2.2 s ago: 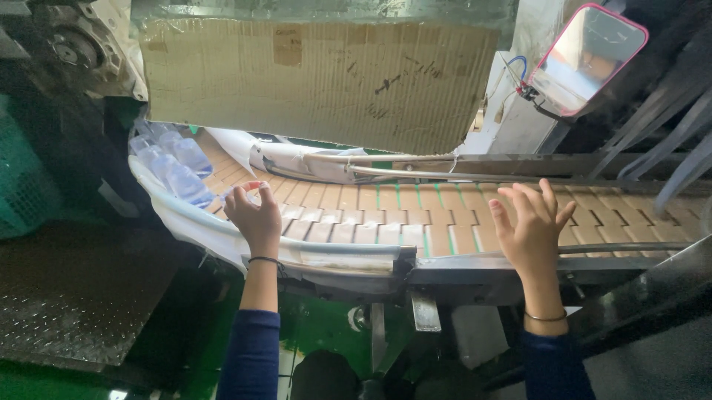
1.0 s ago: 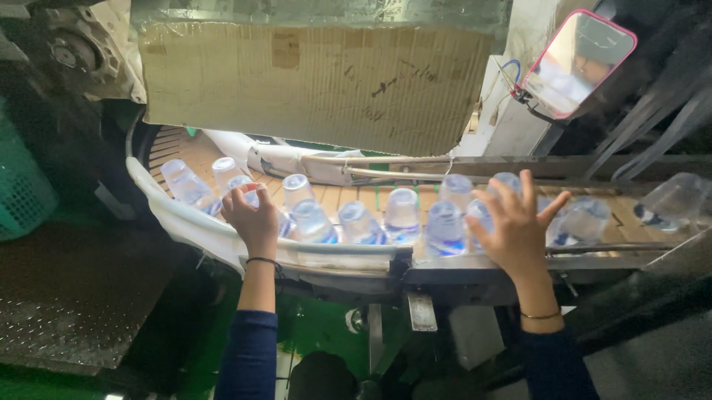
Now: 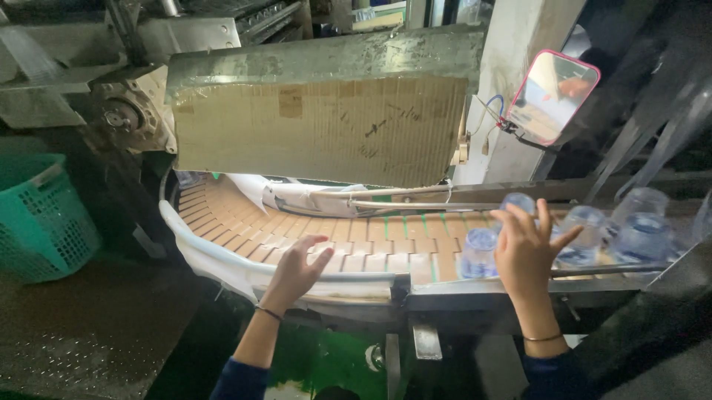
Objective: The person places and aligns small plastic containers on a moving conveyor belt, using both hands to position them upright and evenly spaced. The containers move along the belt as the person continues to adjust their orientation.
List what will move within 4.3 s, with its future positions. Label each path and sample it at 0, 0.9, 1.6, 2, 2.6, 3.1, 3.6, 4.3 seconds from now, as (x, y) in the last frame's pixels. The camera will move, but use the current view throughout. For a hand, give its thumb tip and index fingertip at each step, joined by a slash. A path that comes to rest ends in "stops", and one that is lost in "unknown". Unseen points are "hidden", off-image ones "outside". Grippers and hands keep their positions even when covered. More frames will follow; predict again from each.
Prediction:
clear plastic water cup with blue lid: hidden hidden hidden (378, 260) (403, 216) (313, 225) (451, 255) (451, 255)
left hand: (335, 250)/(330, 239) (268, 230)/(251, 231) (258, 239)/(248, 235) (378, 278)/(375, 250) (407, 213)/(388, 177) (311, 222)/(289, 195) (263, 238)/(244, 228) (315, 245)/(314, 242)
right hand: (505, 229)/(495, 216) (470, 236)/(478, 224) (460, 240)/(471, 223) (468, 236)/(474, 226) (494, 259)/(491, 222) (534, 227)/(534, 222) (553, 219)/(552, 219) (542, 222)/(544, 221)

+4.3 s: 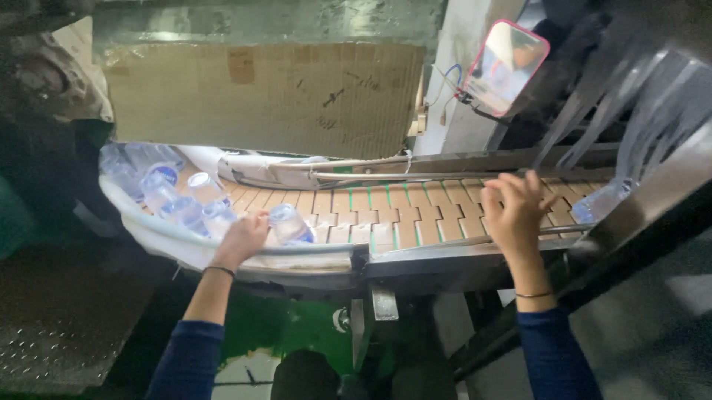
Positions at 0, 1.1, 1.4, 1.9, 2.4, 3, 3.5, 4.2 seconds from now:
clear plastic water cup with blue lid: hidden (384, 191) (413, 191) hidden hidden hidden hidden hidden
clear plastic water cup with blue lid: hidden hidden hidden hidden (132, 192) (262, 219) (422, 213) hidden
left hand: (271, 217)/(271, 215) (397, 193)/(375, 185) (395, 201)/(389, 182) (251, 212)/(240, 202) (199, 221)/(186, 212) (273, 217)/(261, 206) (163, 213)/(156, 210) (320, 224)/(310, 209)
right hand: (487, 189)/(489, 187) (434, 245)/(436, 225) (460, 211)/(473, 187) (403, 222)/(404, 205) (443, 208)/(446, 199) (437, 205)/(442, 198) (447, 192)/(452, 181) (432, 212)/(451, 186)

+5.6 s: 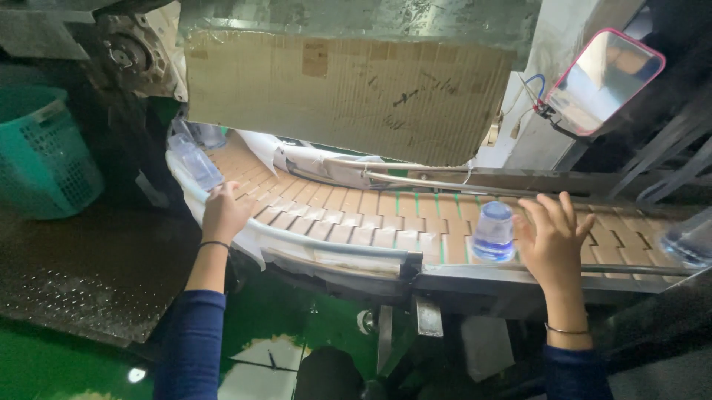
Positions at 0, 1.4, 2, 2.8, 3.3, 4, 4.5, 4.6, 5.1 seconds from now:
left hand: (252, 198)/(239, 185) (289, 262)/(290, 253) (289, 231)/(277, 214) (360, 253)/(350, 251) (360, 254)/(350, 252) (362, 253)/(351, 248) (259, 190)/(258, 183) (291, 196)/(274, 192) (417, 206)/(414, 177)
right hand: (518, 219)/(522, 205) (475, 226)/(488, 207) (495, 239)/(493, 225) (485, 235)/(491, 236) (471, 244)/(485, 258) (369, 251)/(370, 225) (536, 246)/(528, 240) (532, 254)/(528, 246) (476, 241)/(473, 234)

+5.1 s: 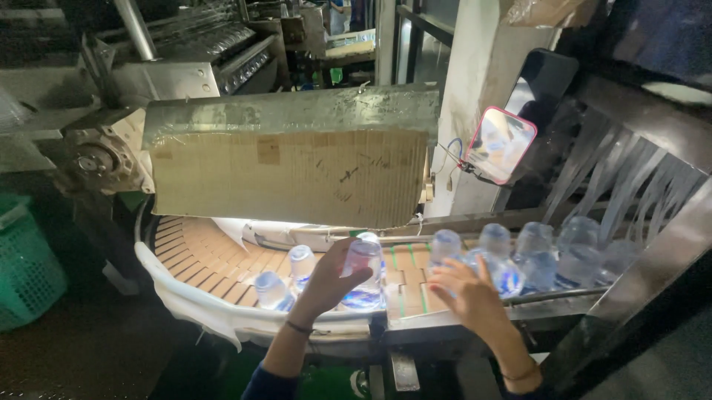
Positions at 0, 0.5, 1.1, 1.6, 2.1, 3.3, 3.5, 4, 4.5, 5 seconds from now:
clear plastic water cup with blue lid: (362, 270) (275, 280) (395, 285) (395, 285) hidden hidden hidden hidden hidden hidden
left hand: (371, 269)/(367, 242) (288, 279)/(266, 257) (346, 299)/(343, 279) (269, 281)/(259, 272) (279, 286)/(277, 274) (291, 325)/(294, 311) (276, 319)/(277, 307) (275, 307)/(273, 296) (258, 277)/(245, 269) (227, 274)/(210, 265)
right hand: (431, 290)/(429, 283) (400, 294)/(399, 279) (394, 298)/(391, 275) (422, 299)/(422, 282) (409, 286)/(409, 267) (416, 280)/(419, 263) (453, 270)/(461, 250) (432, 264)/(437, 253) (422, 278)/(426, 268) (427, 268)/(431, 255)

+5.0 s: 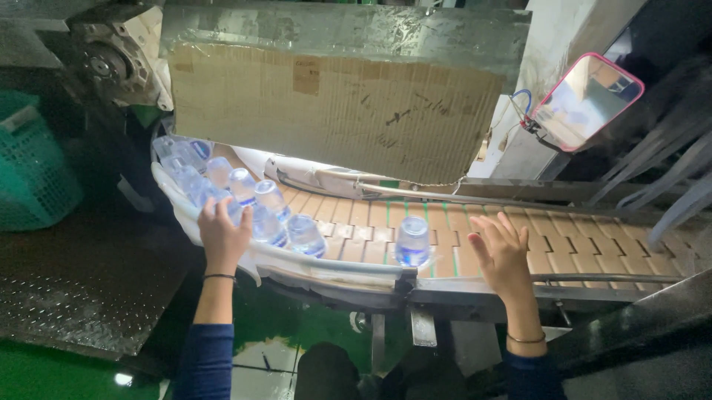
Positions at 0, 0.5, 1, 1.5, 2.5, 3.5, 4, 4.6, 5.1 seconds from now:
clear plastic water cup with blue lid: hidden hidden hidden hidden hidden (282, 221) (406, 226) (297, 213) (432, 235)
left hand: (249, 209)/(231, 198) (312, 255)/(304, 240) (316, 271)/(312, 257) (317, 272)/(313, 256) (308, 261)/(306, 251) (295, 237)/(280, 218) (406, 241)/(394, 195) (308, 215)/(284, 179) (300, 212)/(285, 192)
right hand: (468, 234)/(471, 219) (484, 229)/(493, 220) (346, 216)/(342, 212) (537, 212)/(528, 188) (465, 253)/(468, 240) (499, 238)/(510, 223) (479, 245)/(489, 231) (484, 243)/(499, 233) (486, 245)/(498, 232)

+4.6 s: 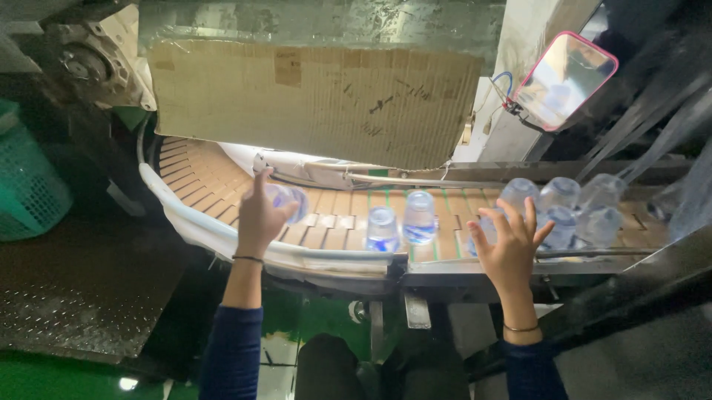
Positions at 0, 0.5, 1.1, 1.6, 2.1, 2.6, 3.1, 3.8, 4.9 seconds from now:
clear plastic water cup with blue lid: (286, 203) (420, 219) (420, 219) hidden hidden hidden hidden hidden hidden
left hand: (297, 205)/(271, 171) (290, 203)/(274, 185) (239, 204)/(216, 193) (320, 258)/(314, 244) (323, 261)/(315, 244) (318, 261)/(315, 248) (318, 261)/(314, 249) (319, 261)/(315, 250) (297, 223)/(295, 209)
right hand: (470, 223)/(483, 213) (472, 226)/(483, 213) (472, 226)/(482, 215) (474, 225)/(480, 217) (369, 247)/(369, 232) (442, 227)/(446, 202) (458, 235)/(473, 193) (471, 227)/(485, 197) (479, 215)/(486, 205)

